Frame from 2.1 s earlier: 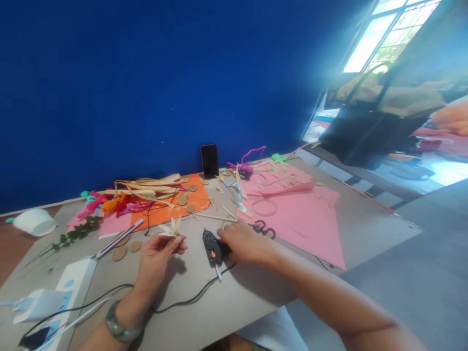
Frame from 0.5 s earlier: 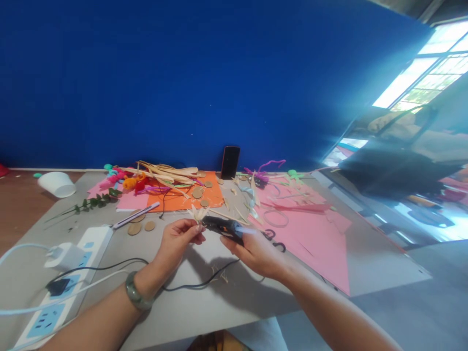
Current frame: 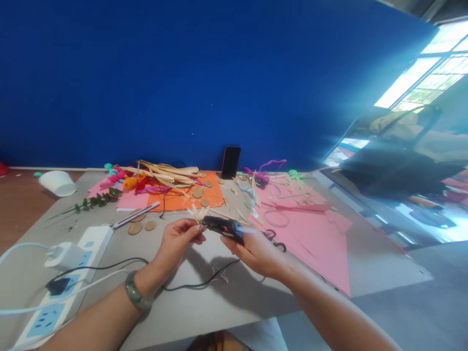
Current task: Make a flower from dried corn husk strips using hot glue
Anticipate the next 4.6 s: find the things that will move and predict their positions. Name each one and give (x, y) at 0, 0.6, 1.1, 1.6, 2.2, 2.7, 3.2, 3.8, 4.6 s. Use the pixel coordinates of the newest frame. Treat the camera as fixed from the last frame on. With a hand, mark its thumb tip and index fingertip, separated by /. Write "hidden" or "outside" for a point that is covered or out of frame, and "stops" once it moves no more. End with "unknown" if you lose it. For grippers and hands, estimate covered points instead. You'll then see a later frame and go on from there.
black hot glue gun: (223, 227) (223, 228) (223, 228) (223, 227) (225, 235) (224, 238) (228, 245) stops
corn husk flower: (198, 215) (198, 215) (198, 215) (198, 215) (196, 213) (200, 219) (207, 225) (209, 227) (210, 231)
left hand: (204, 226)/(200, 228) (204, 225)/(200, 227) (204, 225)/(200, 228) (204, 225)/(200, 228) (201, 224)/(197, 225) (207, 228)/(202, 232) (211, 238)/(207, 243) (214, 240)/(207, 245) (214, 244)/(209, 249)
right hand: (224, 235)/(225, 241) (224, 236)/(222, 239) (224, 236)/(220, 237) (224, 237)/(223, 241) (235, 241)/(233, 237) (230, 248)/(226, 233) (211, 232)/(212, 233) (213, 234)/(212, 234) (213, 239)/(213, 236)

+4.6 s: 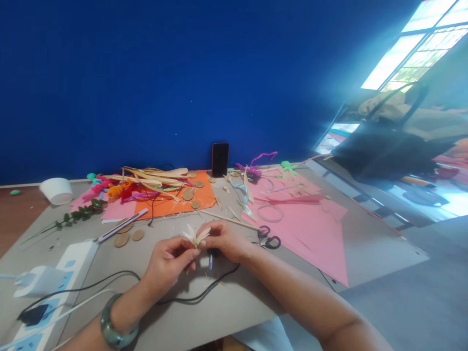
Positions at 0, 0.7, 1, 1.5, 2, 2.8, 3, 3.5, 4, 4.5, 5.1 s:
corn husk flower: (196, 237) (191, 232) (191, 233) (190, 233) (189, 234) (142, 205) (132, 202) (139, 202) (144, 203) (147, 204) (150, 205)
left hand: (201, 250)/(196, 256) (194, 242)/(191, 247) (193, 243)/(191, 247) (191, 242)/(189, 244) (190, 241)/(188, 243) (151, 211)/(149, 213) (145, 208)/(142, 210) (150, 210)/(147, 212) (153, 212)/(151, 214) (156, 212)/(153, 215) (158, 213)/(156, 216)
right hand: (198, 246)/(199, 242) (203, 241)/(198, 238) (202, 244)/(197, 242) (203, 246)/(196, 240) (203, 247)/(195, 240) (210, 220)/(209, 229) (219, 207)/(219, 211) (197, 216)/(204, 219) (195, 215)/(198, 220) (194, 205)/(206, 217) (184, 214)/(194, 221)

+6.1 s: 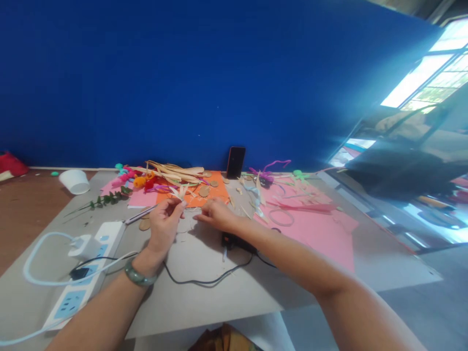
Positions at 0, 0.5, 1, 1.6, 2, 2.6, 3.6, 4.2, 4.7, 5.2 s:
corn husk flower: (180, 195) (179, 195) (183, 197) (200, 214) (209, 223) (209, 230) stops
small corn husk petal: hidden hidden hidden (230, 207) (229, 216) (227, 218) (223, 220) stops
left hand: (186, 202)/(183, 205) (186, 202)/(182, 204) (191, 205)/(186, 207) (208, 222)/(205, 224) (213, 231)/(210, 232) (209, 236)/(207, 238) (208, 235)/(208, 235) (206, 234)/(205, 228) (207, 236)/(207, 237) (209, 235)/(207, 239)
right hand: (196, 219)/(202, 220) (190, 220)/(189, 221) (209, 208)/(208, 204) (222, 214)/(227, 218) (224, 221)/(225, 227) (222, 225)/(222, 232) (220, 228)/(220, 231) stops

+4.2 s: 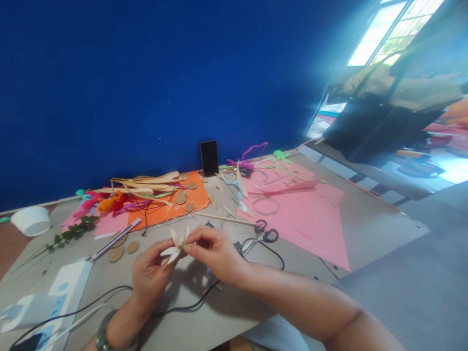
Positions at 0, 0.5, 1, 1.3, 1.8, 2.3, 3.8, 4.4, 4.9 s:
left hand: (178, 252)/(177, 245) (180, 254)/(181, 254) (181, 252)/(180, 257) (182, 251)/(182, 259) (181, 252)/(184, 257) (180, 251)/(184, 249) (182, 251)/(180, 254) stops

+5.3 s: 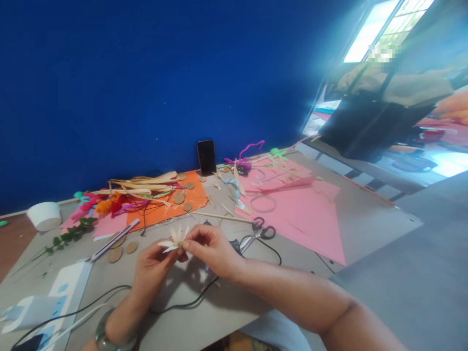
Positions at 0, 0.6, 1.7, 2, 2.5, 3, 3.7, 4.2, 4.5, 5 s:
black hot glue gun: (235, 246) (235, 246) (208, 243) (210, 233) (200, 228) (197, 239) stops
corn husk flower: (175, 241) (175, 240) (169, 231) (169, 229) stops
left hand: (182, 249)/(181, 251) (182, 248)/(181, 251) (176, 239)/(177, 239) (175, 238)/(176, 239) (172, 233)/(171, 235) (174, 236)/(172, 237) stops
right hand: (181, 242)/(186, 247) (181, 240)/(184, 244) (226, 252)/(223, 244) (229, 241)/(221, 231) (204, 240)/(210, 242) (201, 249)/(207, 251) stops

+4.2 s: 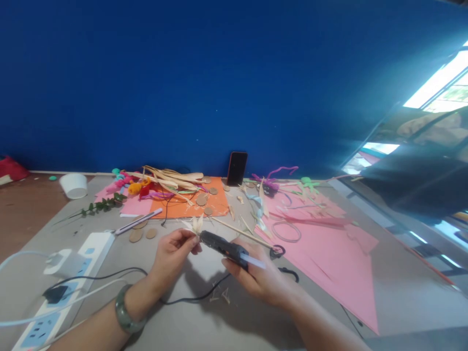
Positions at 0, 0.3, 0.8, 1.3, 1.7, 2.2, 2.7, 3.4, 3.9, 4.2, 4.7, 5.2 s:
black hot glue gun: (225, 249) (226, 247) (225, 249) (226, 250) (226, 250) (226, 250) (226, 250) (226, 250) (226, 250) (226, 251) (226, 243) (221, 239)
right hand: (227, 259)/(232, 263) (228, 258)/(233, 263) (227, 258)/(233, 264) (227, 259)/(232, 263) (227, 260)/(234, 264) (228, 259)/(234, 264) (227, 261)/(234, 264) (228, 261)/(234, 264) (228, 260)/(234, 264) (227, 262)/(233, 264) (239, 256)/(233, 243) (231, 248)/(230, 240)

